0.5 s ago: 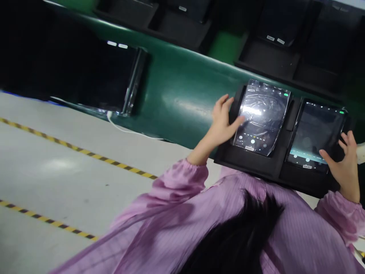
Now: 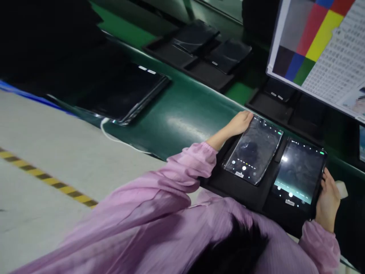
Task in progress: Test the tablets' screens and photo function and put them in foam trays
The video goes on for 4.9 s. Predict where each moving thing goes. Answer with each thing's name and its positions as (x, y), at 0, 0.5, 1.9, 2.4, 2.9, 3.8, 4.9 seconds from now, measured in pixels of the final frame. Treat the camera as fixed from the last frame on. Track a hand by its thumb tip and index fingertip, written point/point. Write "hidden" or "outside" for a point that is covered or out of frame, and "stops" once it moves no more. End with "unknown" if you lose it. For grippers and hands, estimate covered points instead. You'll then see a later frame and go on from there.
black foam tray: (273, 166) (273, 177) (291, 145) (297, 131) (302, 118) stops
tablet in plastic film: (254, 150) (248, 167) (276, 132) (282, 119) (287, 107) stops
tablet in plastic film: (299, 172) (296, 186) (305, 154) (318, 144) (333, 131) stops
black foam tray: (291, 111) (291, 111) hidden (295, 150) (268, 175) stops
tablet with two white labels: (279, 91) (279, 91) hidden (287, 111) (255, 136) stops
tablet with two white labels: (311, 112) (311, 112) hidden (330, 147) (297, 168) (288, 164) (294, 166)
left hand: (253, 112)/(252, 121) (238, 133)/(244, 132) (263, 155)/(254, 126) unknown
right hand: (327, 176)/(325, 169) (316, 188)/(322, 179) unknown

